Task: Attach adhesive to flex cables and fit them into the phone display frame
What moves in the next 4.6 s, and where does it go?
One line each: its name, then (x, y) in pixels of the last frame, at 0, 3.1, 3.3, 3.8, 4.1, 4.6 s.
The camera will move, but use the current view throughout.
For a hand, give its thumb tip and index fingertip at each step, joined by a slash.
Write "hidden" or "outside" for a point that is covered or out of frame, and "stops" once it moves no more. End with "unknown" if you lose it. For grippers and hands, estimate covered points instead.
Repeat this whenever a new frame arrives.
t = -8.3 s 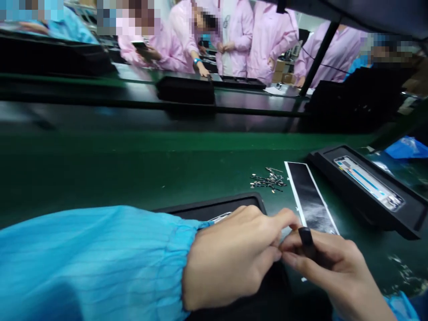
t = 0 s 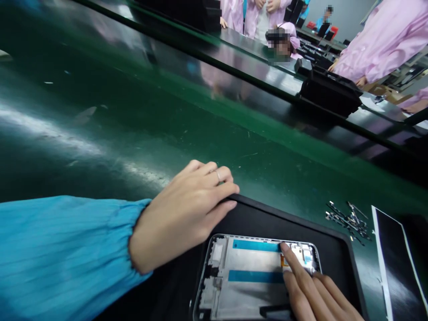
black adhesive sheet with white border: (399, 266) (399, 266) (399, 266) (386, 292) (394, 303) (408, 314)
black pen-like tool: hidden outside outside (410, 280) (426, 284) outside

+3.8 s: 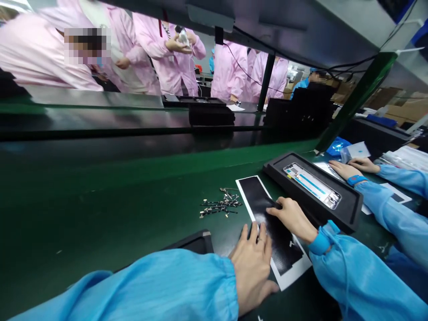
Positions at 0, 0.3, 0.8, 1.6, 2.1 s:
black adhesive sheet with white border: (271, 227) (275, 231) (280, 231) (310, 207) (334, 201)
black pen-like tool: (278, 206) (282, 202) (285, 208) (338, 203) (381, 217)
left hand: (284, 294)/(270, 238) (280, 292)/(274, 240) (286, 294)/(278, 241) (297, 297)/(277, 235) (334, 308)/(311, 244)
right hand: (268, 206)/(277, 212) (270, 201)/(280, 210) (276, 211)/(283, 221) (317, 198)/(319, 198) (341, 206)/(347, 206)

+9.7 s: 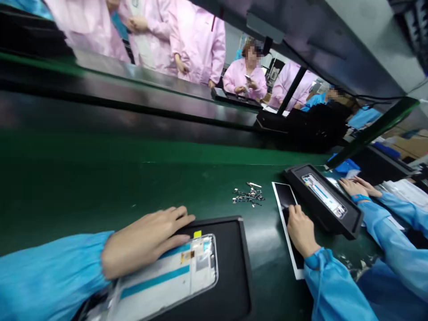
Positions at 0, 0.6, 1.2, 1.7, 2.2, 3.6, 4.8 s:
black pen-like tool: (292, 212) (282, 199) (261, 209) (256, 210) (256, 210) (260, 215) (257, 222)
small thin black flex cable: hidden hidden (244, 203) (240, 202) (240, 201) (239, 220) (234, 215)
left hand: (187, 232)/(196, 217) (223, 211)/(224, 210) (234, 201)/(236, 207) (234, 199)/(237, 197) (236, 196)/(238, 200) (249, 216)/(242, 224) (244, 200)/(234, 209)
right hand: (284, 210)/(287, 211) (275, 200)/(280, 210) (251, 204)/(250, 203) (245, 204)/(245, 215) (247, 205)/(247, 217) (247, 212)/(245, 219) (243, 221)/(239, 232)

